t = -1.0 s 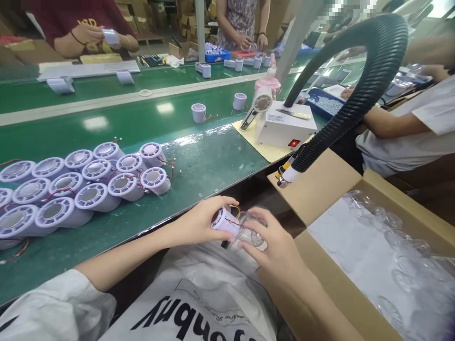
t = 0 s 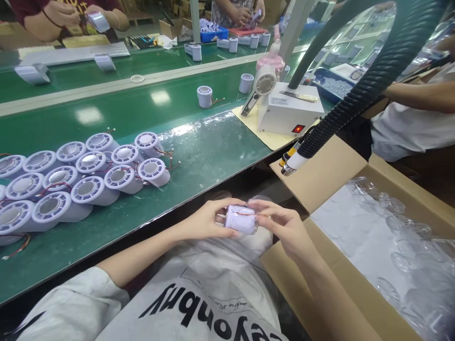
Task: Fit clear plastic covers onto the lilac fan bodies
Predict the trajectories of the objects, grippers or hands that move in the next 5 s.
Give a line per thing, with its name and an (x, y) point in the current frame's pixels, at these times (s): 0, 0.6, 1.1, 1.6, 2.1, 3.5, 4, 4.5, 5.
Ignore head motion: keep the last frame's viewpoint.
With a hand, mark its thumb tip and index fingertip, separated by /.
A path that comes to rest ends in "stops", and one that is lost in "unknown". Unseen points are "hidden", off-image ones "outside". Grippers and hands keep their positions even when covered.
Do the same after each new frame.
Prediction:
lilac fan body: (240, 219) (241, 225) (242, 225) (243, 229) (241, 221) hidden (177, 99) stops
lilac fan body: (149, 145) (149, 145) (149, 145) (149, 145) (149, 145) hidden (141, 145) (200, 205) (237, 220)
clear plastic cover: (255, 220) (253, 226) (248, 226) (247, 230) (245, 223) hidden (177, 101) stops
clear plastic cover: hidden hidden hidden hidden hidden hidden hidden (284, 225) (256, 222)
left hand: (239, 237)/(246, 205) (238, 250)/(249, 206) (238, 249)/(250, 206) (235, 253)/(251, 210) (238, 242)/(245, 206) unknown
right hand: (253, 222)/(254, 222) (252, 241)/(252, 215) (257, 227)/(252, 216) (259, 210)/(247, 230) (256, 224)/(252, 215) unknown

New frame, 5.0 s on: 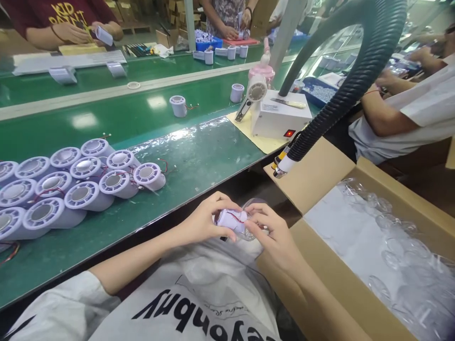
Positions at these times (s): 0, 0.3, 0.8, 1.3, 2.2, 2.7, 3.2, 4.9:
lilac fan body: (231, 222) (235, 222) (234, 229) (235, 230) (236, 235) (242, 222) (276, 189) (195, 76)
clear plastic cover: (250, 224) (251, 224) (247, 230) (245, 231) (240, 236) (246, 224) (277, 192) (196, 77)
left hand: (239, 241)/(241, 212) (237, 242)/(242, 207) (231, 254)/(245, 211) (232, 251)/(244, 210) (225, 262)/(245, 217) (232, 243)/(245, 197) (272, 196)/(277, 174) (211, 78)/(193, 78)
right hand: (247, 220)/(246, 234) (248, 230)/(246, 225) (247, 243)/(246, 219) (246, 246)/(246, 222) (252, 217)/(240, 237) (252, 211)/(235, 226) (275, 186)/(266, 198) unknown

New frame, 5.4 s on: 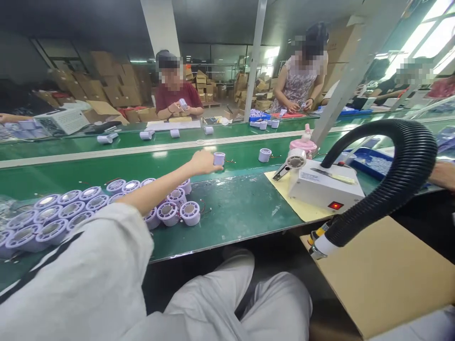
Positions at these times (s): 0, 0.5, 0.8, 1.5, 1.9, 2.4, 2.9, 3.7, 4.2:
lilac fan body: (219, 159) (273, 159) stops
lilac fan body: (190, 212) (225, 242) (254, 293) (265, 295) (267, 306) (269, 313) (271, 311) (298, 276) (288, 314)
clear plastic cover: (219, 160) (273, 160) stops
clear plastic cover: hidden hidden (280, 302) (290, 318) (283, 318) (275, 319) (275, 316) (298, 280) (289, 319)
left hand: (222, 173)/(210, 171) (232, 237)/(232, 234) (266, 299)/(271, 298) (264, 317)/(274, 277) (257, 340)/(283, 289) (254, 340)/(280, 293) (256, 336)/(280, 284) (289, 287)/(298, 260) (279, 336)/(292, 295)

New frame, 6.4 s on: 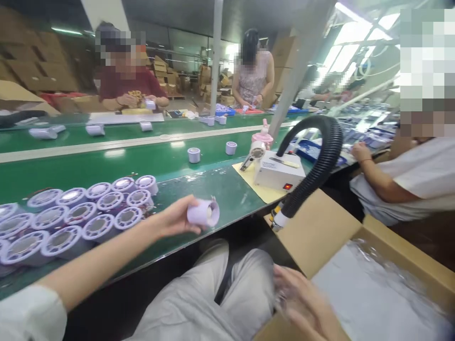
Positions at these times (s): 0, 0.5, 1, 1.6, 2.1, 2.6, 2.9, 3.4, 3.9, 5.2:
lilac fan body: (203, 214) (243, 278) (247, 285) (247, 294) (248, 296) (249, 298) (253, 280) (270, 243) (260, 267) hidden
clear plastic cover: hidden (261, 290) (264, 292) (257, 299) (254, 300) (253, 301) (257, 284) (270, 247) (261, 271) hidden
left hand: (204, 202)/(210, 210) (251, 284)/(251, 273) (248, 312)/(256, 269) (242, 330)/(257, 271) (240, 329)/(260, 273) (237, 331)/(258, 275) (244, 303)/(259, 250) (268, 255)/(279, 230) (257, 283)/(267, 250) unknown

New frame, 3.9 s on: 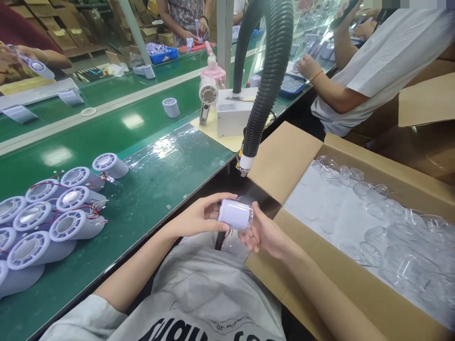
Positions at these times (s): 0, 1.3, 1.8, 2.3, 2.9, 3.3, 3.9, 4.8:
lilac fan body: (235, 214) hidden (137, 125) stops
lilac fan body: (110, 167) (110, 167) (100, 169) (155, 187) (220, 258) (218, 239) (223, 236) (227, 243)
clear plastic cover: (239, 216) hidden (139, 126) stops
clear plastic cover: hidden hidden hidden hidden (243, 230) (241, 231) (240, 238) (241, 242)
right hand: (251, 200)/(231, 219) (363, 245)/(363, 237) unknown

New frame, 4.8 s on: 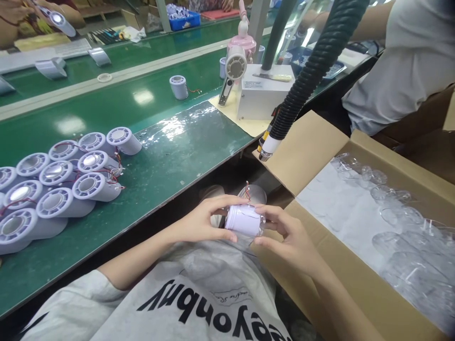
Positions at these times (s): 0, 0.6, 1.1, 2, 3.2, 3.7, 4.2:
lilac fan body: (242, 221) (244, 223) (245, 223) (248, 235) hidden (245, 216) hidden
clear plastic cover: (255, 223) (250, 224) (250, 224) (256, 237) hidden hidden hidden
left hand: (239, 244)/(250, 201) (237, 246)/(252, 206) (237, 246)/(253, 203) (234, 244)/(259, 224) unknown
right hand: (254, 237)/(253, 212) (260, 225)/(255, 213) (262, 207)/(251, 221) (272, 221)/(261, 235) unknown

